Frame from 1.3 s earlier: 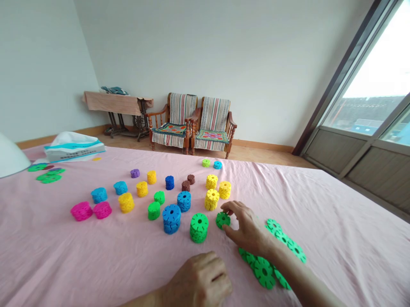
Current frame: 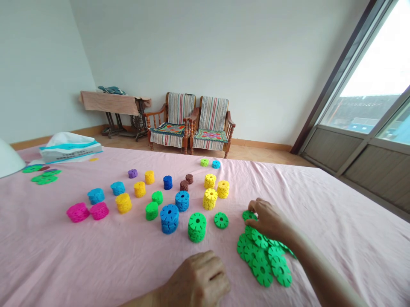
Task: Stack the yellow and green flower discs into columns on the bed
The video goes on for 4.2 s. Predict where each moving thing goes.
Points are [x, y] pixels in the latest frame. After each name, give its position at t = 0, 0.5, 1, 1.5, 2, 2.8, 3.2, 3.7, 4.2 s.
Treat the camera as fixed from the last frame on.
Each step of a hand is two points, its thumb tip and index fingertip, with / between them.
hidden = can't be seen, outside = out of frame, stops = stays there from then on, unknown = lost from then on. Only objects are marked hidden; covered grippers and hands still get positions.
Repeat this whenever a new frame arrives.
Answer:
green flower disc: [249, 217] [244, 219] [245, 219] [237, 216] [221, 218] [221, 220] [221, 220] [221, 220] hidden
green flower disc: hidden hidden hidden hidden hidden [239, 219] [244, 218] [236, 212] [221, 219]
right hand: [250, 221]/[250, 216] [251, 217]/[247, 214] [245, 223]/[244, 220] [235, 218]/[235, 213] [225, 223]/[221, 217] [229, 219]/[227, 213] [248, 222]/[246, 215] [241, 212]/[241, 214] [230, 215]/[230, 226]

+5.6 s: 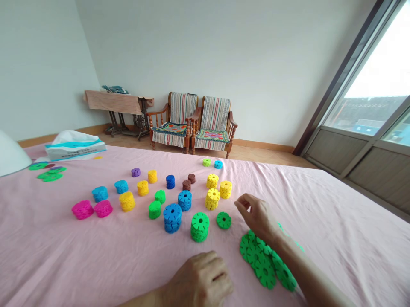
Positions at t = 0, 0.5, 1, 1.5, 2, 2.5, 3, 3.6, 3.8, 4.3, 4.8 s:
pile of green flower discs: [265, 258] [265, 258] [265, 258] [265, 258] [265, 258] [265, 258] [265, 258] [265, 258] [266, 250] [273, 241] [271, 233]
left hand: [227, 303]/[225, 301] [224, 293]/[229, 300] [221, 304]/outside [220, 298]/outside [221, 292]/[216, 303] [222, 293]/[217, 302] outside outside outside outside outside
right hand: [236, 204]/[238, 207] [244, 204]/[245, 206] [246, 205]/[246, 206] [255, 197]/[254, 200] [256, 198]/[255, 200] [256, 199]/[254, 200] [257, 198]/[254, 201] [281, 242]/[268, 231] [269, 233]/[258, 219] [294, 297]/[271, 283] [267, 241]/[259, 249]

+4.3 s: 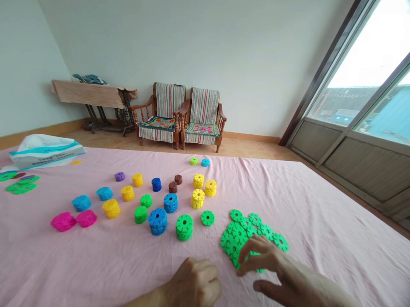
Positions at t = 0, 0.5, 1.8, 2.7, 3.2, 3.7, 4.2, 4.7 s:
green flower disc: hidden [225, 234] [226, 233] [208, 217] [208, 218] [208, 218] [208, 218] hidden
green flower disc: hidden hidden hidden hidden hidden [232, 219] [232, 218] [210, 214]
pile of green flower discs: [247, 237] [246, 230] [244, 221] stops
left hand: [219, 304]/[207, 304] [215, 303]/[207, 305] [222, 299]/outside [219, 298]/[206, 302] stops
right hand: [259, 282]/[242, 273] [244, 235]/[237, 243] [226, 242]/[220, 227] [210, 223]/[209, 214] [210, 224]/[209, 214] [239, 224]/[229, 214] [236, 225]/[229, 215] [213, 223]/[210, 210]

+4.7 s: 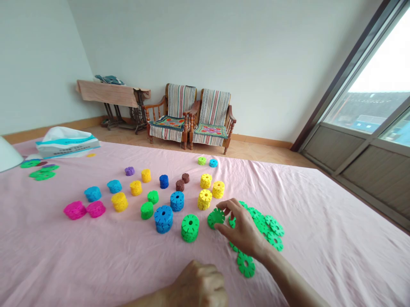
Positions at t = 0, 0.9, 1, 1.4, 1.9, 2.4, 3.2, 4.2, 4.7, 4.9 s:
green flower disc: hidden hidden hidden [235, 221] [236, 221] [222, 214] [214, 219] stops
right hand: [219, 226]/[217, 212] [217, 229]/[212, 216] [219, 226]/[215, 212] [246, 221]/[239, 214] [241, 229]/[230, 218] [222, 222]/[220, 213] [214, 227]/[214, 214] [238, 221]/[235, 214] [236, 222]/[232, 216] [235, 222]/[233, 216]

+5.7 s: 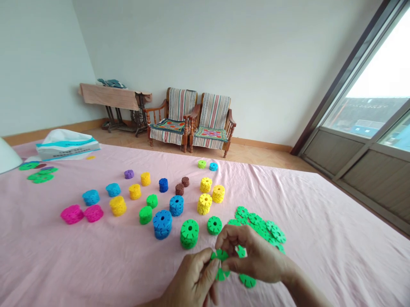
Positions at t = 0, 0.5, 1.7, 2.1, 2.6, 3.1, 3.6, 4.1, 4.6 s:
green flower disc: [221, 264] [221, 253] [214, 224] [214, 224] [214, 224] [214, 224] hidden hidden hidden
green flower disc: hidden hidden [235, 225] [235, 227] [228, 252] [217, 253] [218, 220] [215, 223] [214, 224]
left hand: [222, 257]/[219, 276] [214, 249]/[216, 266] [219, 288]/[219, 300] [218, 288]/[218, 298] [226, 263]/[219, 262] [215, 249]/[217, 263] [223, 258]/[216, 278] [226, 262]/[217, 282] [227, 263]/[217, 282]
right hand: [222, 271]/[219, 255] [222, 268]/[213, 241] [225, 224]/[223, 212] [241, 235]/[232, 225] [229, 249]/[230, 245] [222, 275]/[210, 246] [219, 229]/[217, 213] [217, 235]/[214, 217] [220, 228]/[218, 213]

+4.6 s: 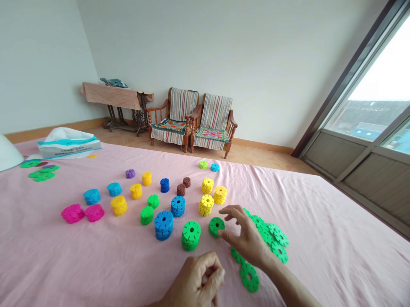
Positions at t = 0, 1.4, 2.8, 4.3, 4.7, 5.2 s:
green flower disc: hidden [221, 243] [227, 218] [217, 225] stops
green flower disc: [237, 254] [237, 254] [237, 254] [239, 250] [233, 241] [224, 246]
left hand: [230, 266]/[219, 286] [217, 254]/[217, 268] [220, 253]/[215, 277] [222, 256]/[216, 279] [221, 255]/[218, 274] [224, 257]/[217, 268]
right hand: [222, 230]/[220, 215] [231, 241]/[212, 238] [224, 228]/[223, 211] [249, 258]/[238, 247] [238, 246]/[239, 248] [227, 250]/[232, 250]

